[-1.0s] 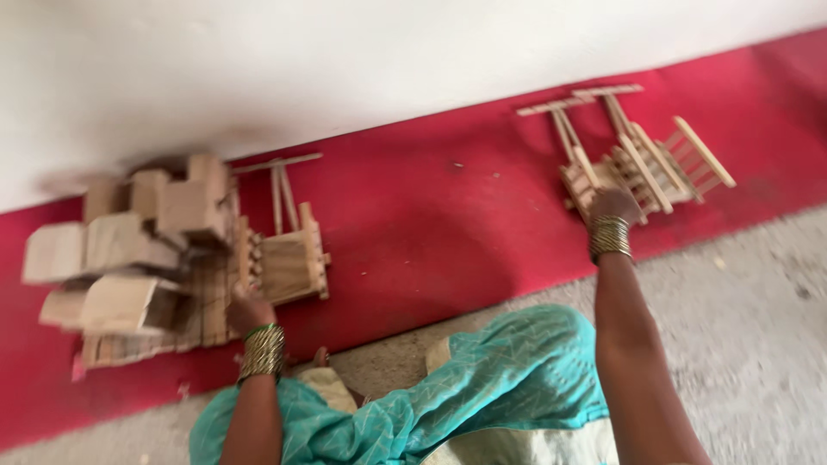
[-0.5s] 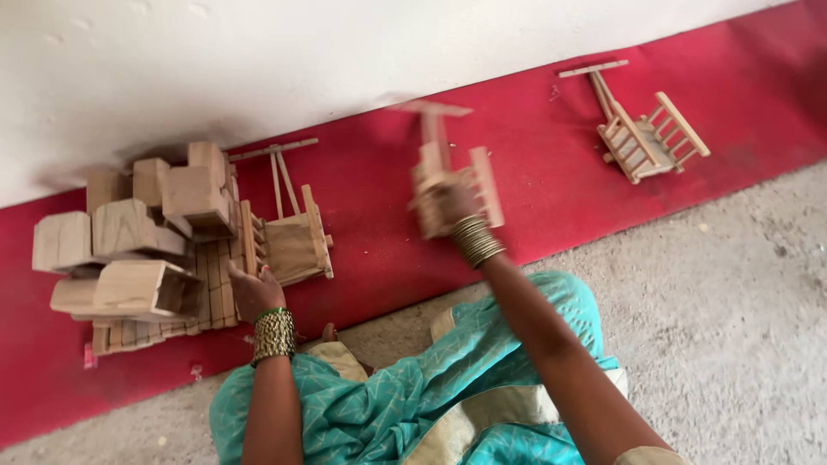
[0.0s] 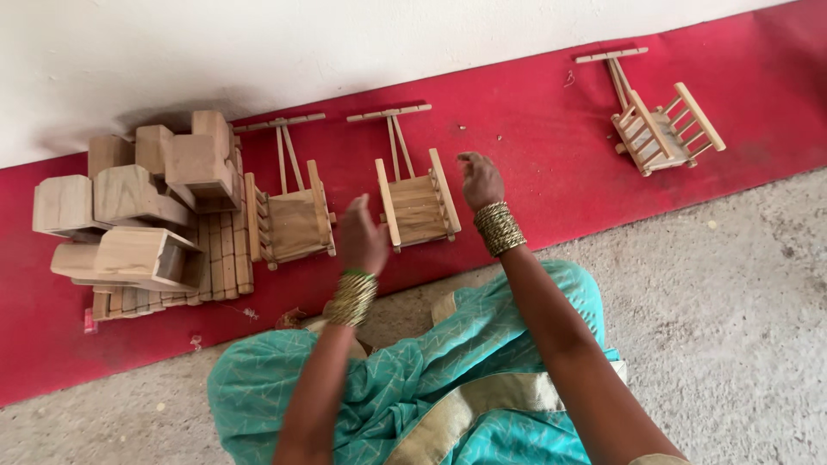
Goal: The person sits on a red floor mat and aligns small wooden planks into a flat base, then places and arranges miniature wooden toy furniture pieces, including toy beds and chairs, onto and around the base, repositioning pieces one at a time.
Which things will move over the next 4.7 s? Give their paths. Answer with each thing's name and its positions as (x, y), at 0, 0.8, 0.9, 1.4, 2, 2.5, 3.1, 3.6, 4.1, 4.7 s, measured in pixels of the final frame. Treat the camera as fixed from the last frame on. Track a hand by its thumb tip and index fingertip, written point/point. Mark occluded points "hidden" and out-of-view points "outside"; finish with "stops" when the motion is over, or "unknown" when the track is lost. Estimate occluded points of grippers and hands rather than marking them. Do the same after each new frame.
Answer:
small piece of sandpaper: hidden (445, 212) (444, 213) (453, 196) (446, 194) (442, 193) (453, 210) (432, 154) (440, 232) (377, 167)
left hand: (381, 216)/(359, 188) (399, 225)/(375, 193) (400, 225)/(375, 194) (398, 227)/(376, 195) (398, 223)/(375, 192) (396, 219)/(373, 186) (402, 217)/(375, 185) (402, 231)/(380, 197) (415, 234)/(380, 196) (402, 233)/(389, 211)
right hand: (457, 153)/(457, 150) (438, 213)/(441, 201) (439, 209)/(443, 198) (445, 196)/(462, 176) (432, 198)/(441, 182) (428, 207)/(440, 187) (444, 217)/(439, 208) (430, 154)/(424, 149) (438, 224)/(432, 226) (378, 157)/(369, 161)

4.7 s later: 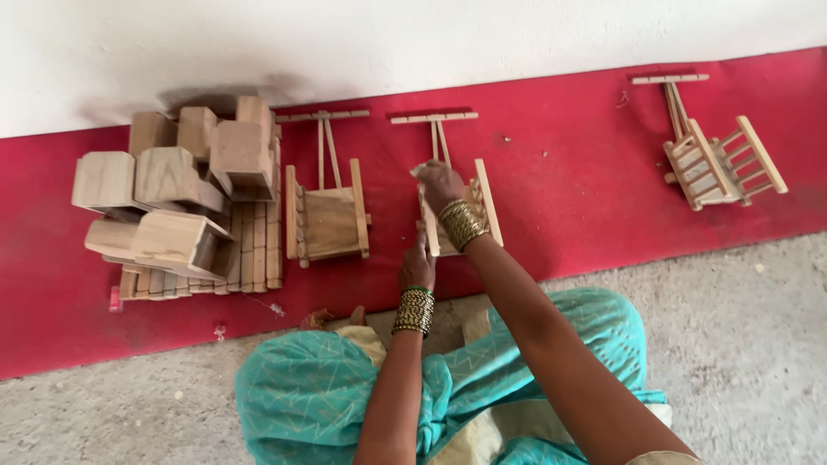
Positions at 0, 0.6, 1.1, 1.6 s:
small piece of sandpaper: (420, 172) (444, 210) (450, 250) (522, 199)
left hand: (435, 241)/(423, 217) (433, 238)/(425, 212) (430, 238)/(405, 201) (500, 218)/(466, 207)
right hand: (422, 162)/(412, 165) (438, 198)/(432, 204) (450, 244)/(440, 247) (527, 188)/(526, 174)

